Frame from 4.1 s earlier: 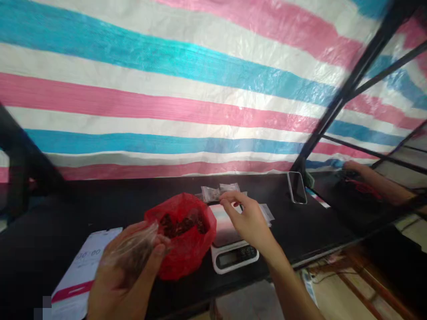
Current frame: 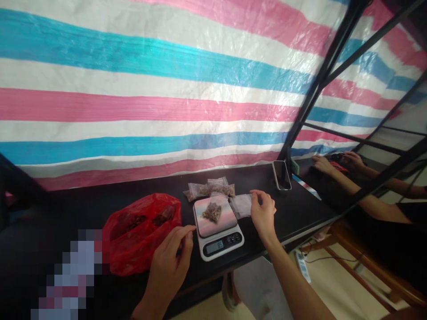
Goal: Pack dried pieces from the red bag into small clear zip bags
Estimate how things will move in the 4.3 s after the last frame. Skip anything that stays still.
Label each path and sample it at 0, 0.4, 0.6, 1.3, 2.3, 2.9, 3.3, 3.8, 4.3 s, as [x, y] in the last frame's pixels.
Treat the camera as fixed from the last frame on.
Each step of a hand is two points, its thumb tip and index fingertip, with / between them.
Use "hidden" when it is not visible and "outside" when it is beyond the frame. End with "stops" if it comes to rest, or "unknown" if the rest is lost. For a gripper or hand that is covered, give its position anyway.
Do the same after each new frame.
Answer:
small clear zip bag: [213, 212] [213, 212] [213, 212] [205, 223] [150, 261] [141, 252] [120, 257] [105, 263] [106, 267]
small clear plastic scoop: [164, 216] [164, 216] [164, 216] [164, 216] [154, 224] [166, 220] [155, 225] [148, 225] [150, 221]
left hand: [189, 234]/[197, 231] [190, 234]/[196, 230] [190, 234]/[196, 230] [188, 238]/[180, 221] [156, 249]/[160, 253] [154, 240]/[157, 243] [138, 246]/[141, 247] [124, 249]/[128, 250] [121, 253]/[126, 253]
right hand: [255, 195]/[249, 194] [254, 196]/[248, 194] [253, 196]/[246, 195] [205, 207]/[204, 212] [160, 221]/[159, 217] [166, 227]/[165, 225] [157, 225]/[159, 225] [153, 219]/[157, 222] [151, 217]/[156, 219]

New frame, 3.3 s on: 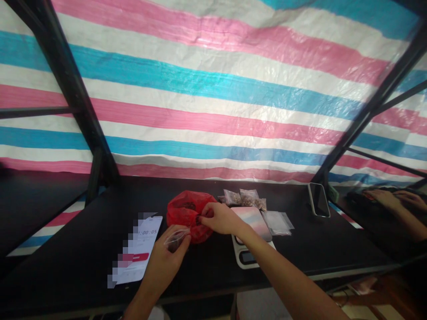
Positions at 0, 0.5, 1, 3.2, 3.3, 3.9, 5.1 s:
small clear zip bag: [176, 238] [167, 240] [166, 243] [196, 235] [190, 239] [238, 236] [258, 224]
small clear plastic scoop: [199, 219] [194, 217] [196, 214] [214, 199] [206, 208] [202, 216] [202, 216]
left hand: [191, 233]/[191, 234] [182, 232]/[181, 234] [178, 235]/[180, 236] [195, 223]/[196, 221] [186, 228]/[191, 225] [226, 229]/[225, 212] [235, 239]/[243, 245]
right hand: [201, 219]/[202, 219] [199, 213]/[201, 216] [197, 211]/[201, 213] [212, 204]/[213, 201] [201, 211]/[204, 208] [237, 227]/[237, 224] [281, 196]/[274, 200]

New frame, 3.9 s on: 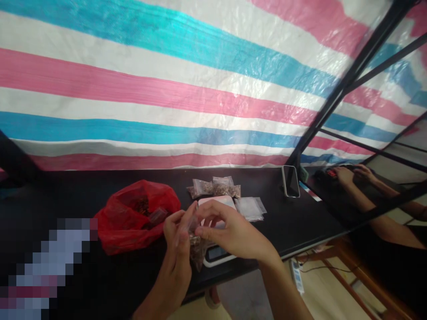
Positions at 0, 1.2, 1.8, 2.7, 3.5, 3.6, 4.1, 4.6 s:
small clear zip bag: [196, 240] [225, 218] [225, 218] [224, 218] [166, 216] [160, 216] [144, 214] [155, 215]
left hand: [183, 231]/[188, 207] [194, 241]/[205, 246] [192, 244]/[203, 251] [184, 242]/[194, 249] [159, 211]/[169, 208] [157, 209]/[164, 204] [142, 211]/[152, 199] [152, 214]/[161, 217]
right hand: [189, 232]/[195, 225] [253, 183]/[247, 187] [247, 183]/[241, 188] [224, 195]/[224, 199] [169, 199]/[165, 200] [161, 198]/[154, 200] [142, 196]/[132, 200] [159, 197]/[162, 191]

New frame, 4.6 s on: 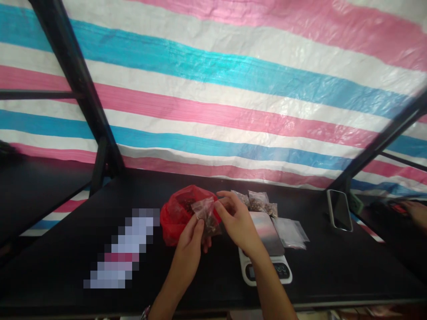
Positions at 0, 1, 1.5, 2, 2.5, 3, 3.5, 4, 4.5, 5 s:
small clear zip bag: [207, 218] [259, 234] [259, 234] [259, 234] [259, 235] [237, 229] [234, 230] [230, 228] [230, 233] [266, 191]
left hand: [207, 216]/[209, 220] [232, 227]/[236, 224] [231, 236]/[238, 236] [218, 235]/[222, 236] [234, 227]/[233, 221] [240, 226]/[235, 225] [237, 227]/[234, 227] [231, 223]/[230, 225] [226, 223]/[227, 227] [208, 221]/[212, 217]
right hand: [214, 202]/[214, 197] [277, 214]/[273, 215] [291, 211]/[282, 210] [274, 211]/[269, 212] [265, 212]/[262, 215] [251, 217]/[248, 220] [245, 221]/[243, 221] [239, 223]/[239, 224] [229, 233]/[230, 231] [264, 181]/[262, 181]

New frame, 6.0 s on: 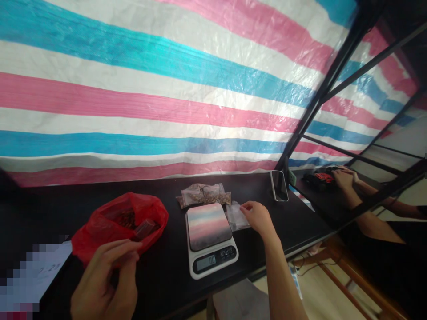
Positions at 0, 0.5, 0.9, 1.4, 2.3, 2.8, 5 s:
small clear zip bag: [238, 215] [190, 224] [172, 220] [167, 242] [116, 262] [107, 271] hidden
small clear plastic scoop: [145, 229] [145, 229] [145, 229] [150, 225] [157, 220] hidden [136, 237]
left hand: [134, 251]/[139, 250] [191, 240]/[189, 245] [172, 238]/[166, 245] [165, 246]/[161, 231] [126, 252]/[124, 253] [119, 254]/[118, 260] unknown
right hand: [242, 206]/[240, 210] [196, 207]/[196, 211] [163, 246]/[171, 237] [179, 237]/[181, 238] [153, 226]/[153, 218] [147, 211]/[137, 209] [126, 240]/[125, 244]

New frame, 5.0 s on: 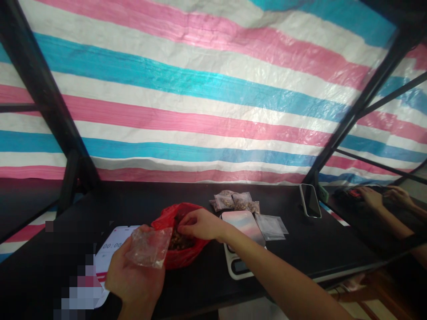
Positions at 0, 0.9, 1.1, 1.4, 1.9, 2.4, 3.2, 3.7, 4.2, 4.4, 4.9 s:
small clear zip bag: hidden [148, 246] [148, 246] [147, 246] [157, 245] [184, 262] [190, 239] [187, 238] [158, 258] [172, 244] [179, 248]
small clear plastic scoop: [181, 229] [191, 220] [182, 226] [181, 233] [184, 235] [189, 220] [198, 227] [191, 223] [188, 236] [185, 229] [192, 215]
right hand: [177, 231]/[176, 233] [190, 217]/[190, 211] [179, 227]/[179, 226] [178, 231]/[177, 237] [182, 222]/[180, 227] [190, 212]/[188, 215] [192, 233]/[189, 228] [192, 233]/[184, 228] [184, 240]/[181, 231] [187, 240]/[180, 235] [191, 220]/[189, 211]

